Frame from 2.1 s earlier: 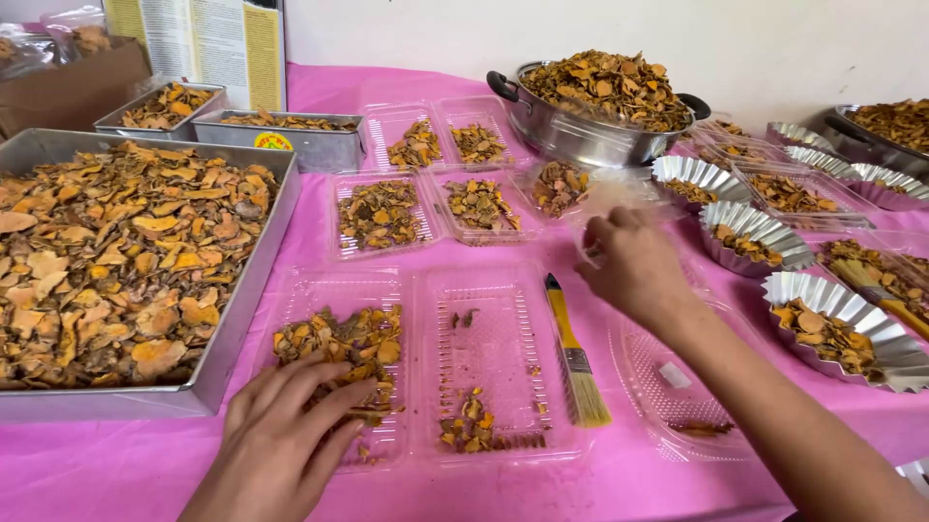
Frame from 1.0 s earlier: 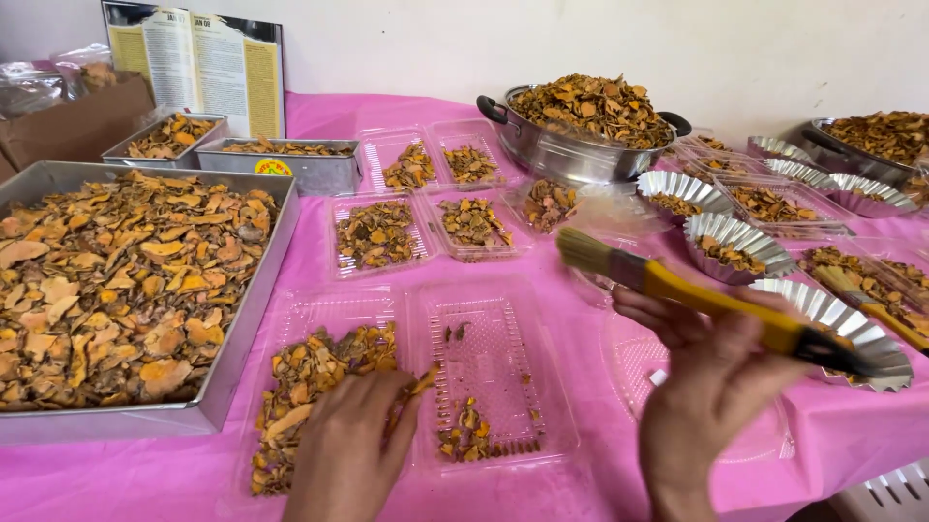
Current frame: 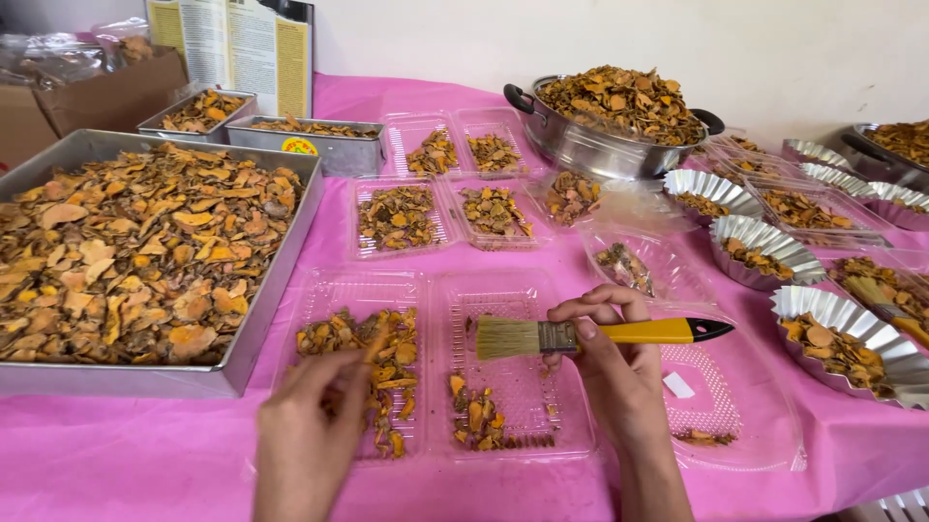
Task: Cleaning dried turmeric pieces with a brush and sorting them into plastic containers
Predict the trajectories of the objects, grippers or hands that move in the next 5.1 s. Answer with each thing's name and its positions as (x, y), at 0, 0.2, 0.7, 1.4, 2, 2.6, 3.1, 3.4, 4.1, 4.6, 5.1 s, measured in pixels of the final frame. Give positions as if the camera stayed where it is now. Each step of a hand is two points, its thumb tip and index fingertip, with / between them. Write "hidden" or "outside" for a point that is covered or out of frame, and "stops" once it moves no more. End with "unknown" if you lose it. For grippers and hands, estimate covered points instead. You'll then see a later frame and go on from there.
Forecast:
yellow-handled paintbrush: (602, 334) (599, 337) (604, 333) (607, 336) (612, 336) (604, 339) (598, 351) (576, 383) (610, 366) (595, 373) (601, 357)
long orange turmeric slice: (377, 344) hidden hidden hidden hidden hidden hidden (456, 369) (479, 357) (472, 347) (482, 334)
left hand: (364, 378)/(366, 355) (367, 378)/(374, 357) (485, 429)/(469, 390) (353, 372)/(372, 352) (387, 367)/(416, 366) (383, 379)/(386, 375) (383, 342)/(391, 328) (447, 371)/(455, 355) (472, 374)/(478, 357) (465, 362)/(466, 367) (471, 344)/(482, 329)
right hand: (582, 327)/(586, 301) (581, 332)/(574, 324) (592, 329)/(582, 319) (591, 330)/(582, 322) (599, 328)/(589, 322) (589, 333)/(579, 323) (588, 347)/(571, 335) (568, 377)/(551, 370) (605, 359)/(585, 351) (580, 367)/(565, 366) (591, 343)/(576, 340)

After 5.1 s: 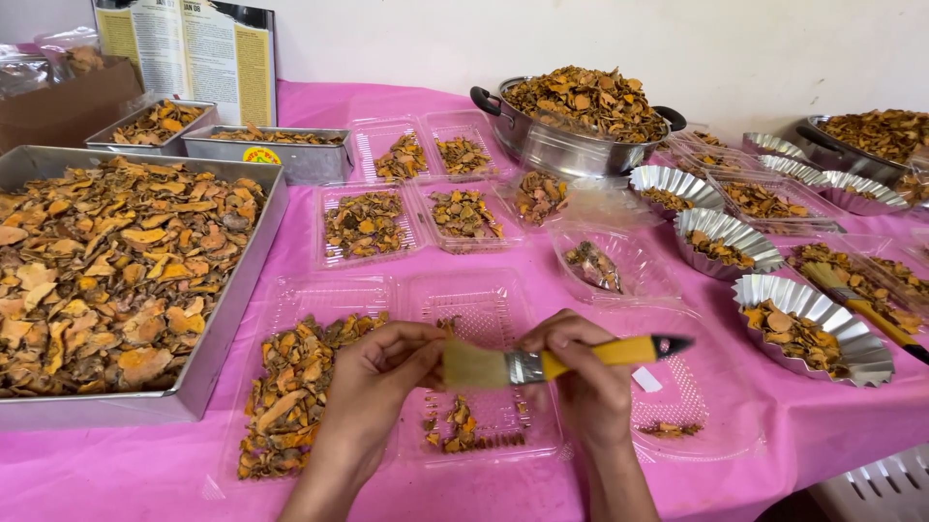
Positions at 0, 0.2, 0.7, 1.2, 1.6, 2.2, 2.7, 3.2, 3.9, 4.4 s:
yellow-handled paintbrush: (566, 360) (564, 329) (561, 246) (547, 268) (564, 270) (576, 282) (576, 278) (602, 277) (589, 279) (574, 288)
long orange turmeric slice: (439, 346) (443, 341) (445, 289) (436, 262) (441, 259) (436, 255) (439, 255) (476, 340) stops
left hand: (438, 354)/(449, 338) (439, 332)/(447, 317) (448, 257)/(457, 237) (442, 267)/(442, 238) (454, 279)/(450, 248) (450, 277)/(450, 243) (451, 282)/(454, 253) (424, 281)/(426, 249) (360, 345)/(370, 346) (444, 281)/(451, 270)
right hand: (555, 347)/(540, 344) (557, 320)/(538, 312) (569, 218)/(536, 237) (560, 230)/(525, 262) (586, 232)/(538, 262) (593, 245)/(538, 266) (606, 243)/(545, 270) (619, 245)/(563, 265) (603, 245)/(556, 269) (595, 253)/(539, 274)

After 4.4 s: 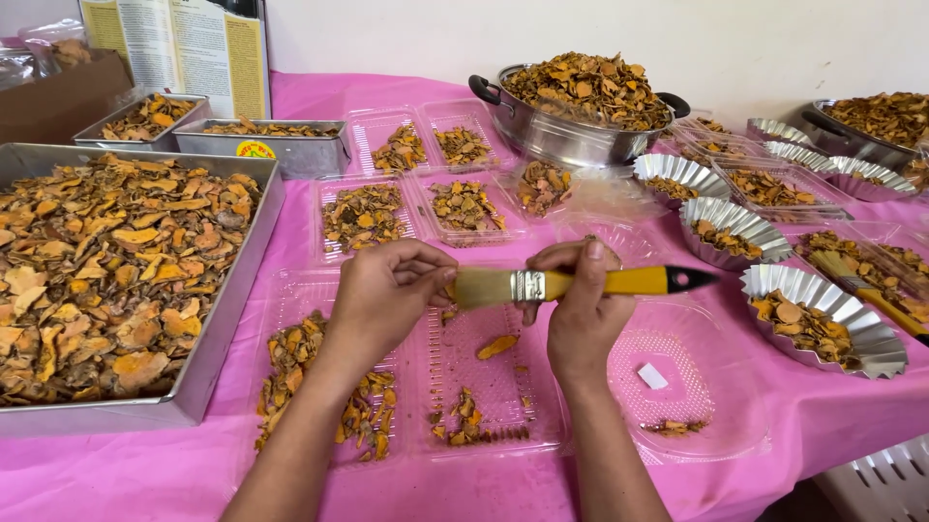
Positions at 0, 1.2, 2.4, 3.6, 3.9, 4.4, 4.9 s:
yellow-handled paintbrush: (584, 283) (592, 282) (591, 281) (628, 283) (621, 283) (606, 281) (572, 283)
small round turmeric slice: (451, 283) (457, 261) (457, 260) (465, 300) stops
left hand: (449, 277)/(455, 265) (453, 262)/(459, 253) (460, 269)/(460, 235) (365, 296)/(382, 286) (357, 343)/(368, 320) (355, 307)/(360, 303) (376, 258)/(385, 236)
right hand: (606, 247)/(547, 269) (616, 247)/(550, 266) (607, 250)/(553, 266) (645, 249)/(600, 256) (634, 251)/(593, 256) (612, 248)/(571, 260) (579, 240)/(538, 260)

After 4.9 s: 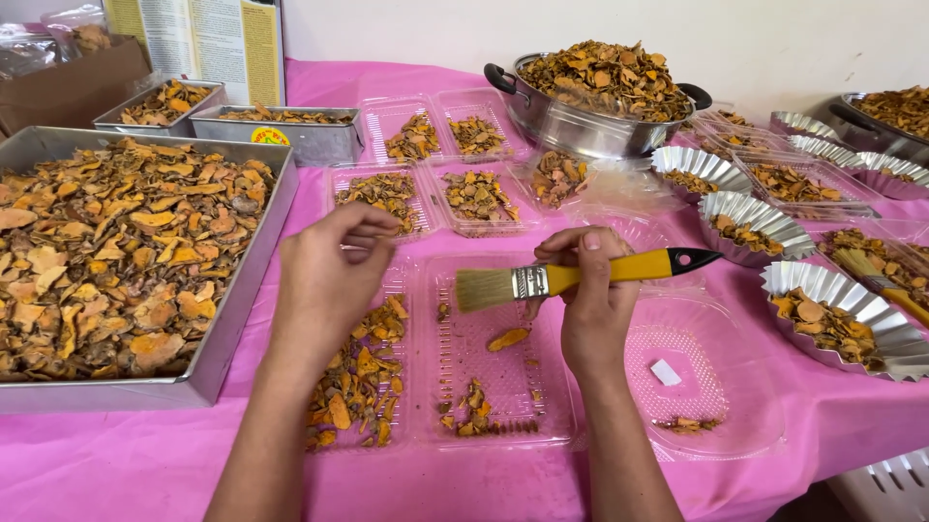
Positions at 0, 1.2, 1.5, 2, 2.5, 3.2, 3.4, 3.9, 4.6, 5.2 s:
yellow-handled paintbrush: (586, 274) (594, 275) (563, 296) (606, 276) (596, 291) (647, 280) (632, 279) (598, 282) (613, 279) (639, 276)
small brown turmeric piece: hidden (461, 257) (464, 255) (474, 258) (472, 268) (481, 293) stops
thin orange turmeric chip: hidden hidden hidden hidden hidden (398, 311) (402, 313) (467, 253) (483, 256) hidden
left hand: (387, 246)/(396, 224) (462, 248)/(434, 211) (464, 246)/(433, 218) (471, 259)/(469, 223) (474, 253)/(481, 221) (393, 323)/(398, 312) (392, 320)/(395, 315) (459, 271)/(470, 255) (462, 277)/(494, 260) (488, 278)/(498, 259)
right hand: (595, 231)/(552, 251) (607, 235)/(548, 255) (561, 249)/(515, 291) (588, 229)/(532, 254) (601, 244)/(546, 282) (667, 241)/(592, 250) (643, 241)/(574, 260) (610, 234)/(538, 268) (642, 239)/(563, 264) (666, 240)/(596, 260)

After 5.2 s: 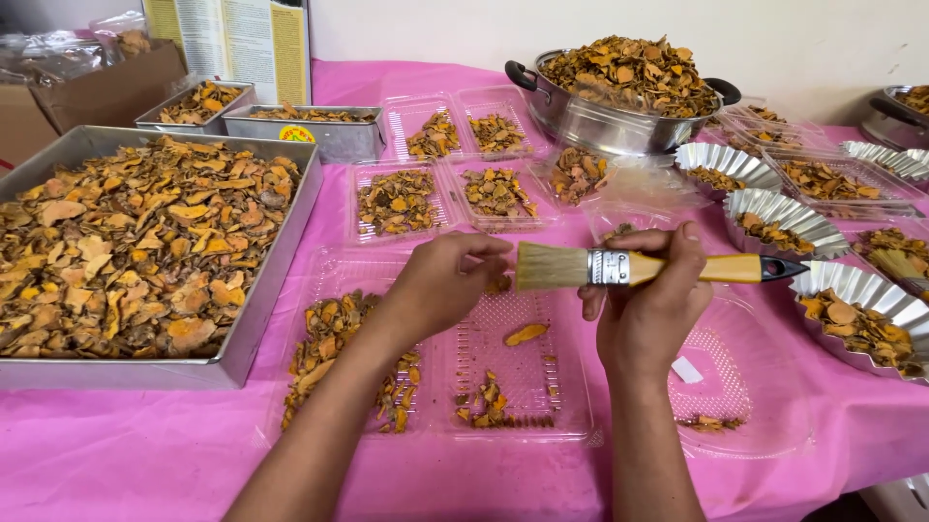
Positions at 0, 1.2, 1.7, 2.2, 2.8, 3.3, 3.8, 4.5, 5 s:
yellow-handled paintbrush: (659, 268) (633, 272) (640, 282) (636, 282) (639, 271) (637, 282) (645, 272) (630, 273) (640, 282)
small orange turmeric chip: hidden (483, 247) (496, 247) (491, 237) (501, 238) (523, 239) (516, 279) hidden hidden
oval orange turmeric piece: hidden hidden hidden hidden hidden hidden hidden (396, 287) (481, 271)
left hand: (507, 270)/(517, 252) (486, 254)/(489, 251) (498, 255)/(501, 253) (492, 244)/(495, 244) (498, 240)/(507, 241) (511, 243)/(520, 224) (351, 345)/(359, 319) (399, 301)/(410, 276) (483, 283)/(488, 264)
right hand: (687, 232)/(615, 252) (630, 223)/(559, 246) (642, 239)/(577, 258) (635, 241)/(580, 256) (650, 230)/(603, 256) (648, 235)/(602, 269) (658, 235)/(617, 260) (645, 234)/(602, 260) (653, 243)/(595, 269)

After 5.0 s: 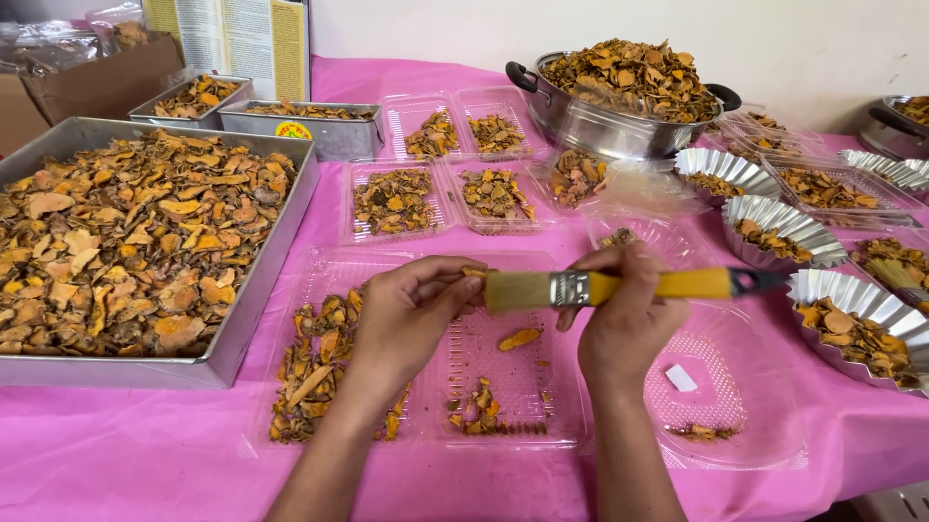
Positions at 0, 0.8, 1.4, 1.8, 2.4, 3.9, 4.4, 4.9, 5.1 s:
yellow-handled paintbrush: (633, 287) (613, 298) (648, 307) (660, 305) (650, 302) (621, 287) (605, 291) (603, 297) (635, 288)
oval orange turmeric piece: (473, 273) (466, 270) (481, 269) (494, 334) stops
left hand: (476, 285)/(481, 266) (466, 279)/(472, 259) (467, 267)/(473, 250) (389, 303)/(394, 295) (383, 310)/(398, 294) (467, 274)/(471, 249) (463, 277)/(474, 250) (471, 278)/(478, 249) (474, 284)/(480, 255)
right hand: (647, 248)/(588, 273) (627, 257)/(569, 274) (657, 269)/(578, 280) (669, 274)/(613, 273) (657, 266)/(585, 278) (636, 247)/(579, 265) (616, 247)/(563, 280) (619, 251)/(558, 285) (660, 252)/(594, 266)

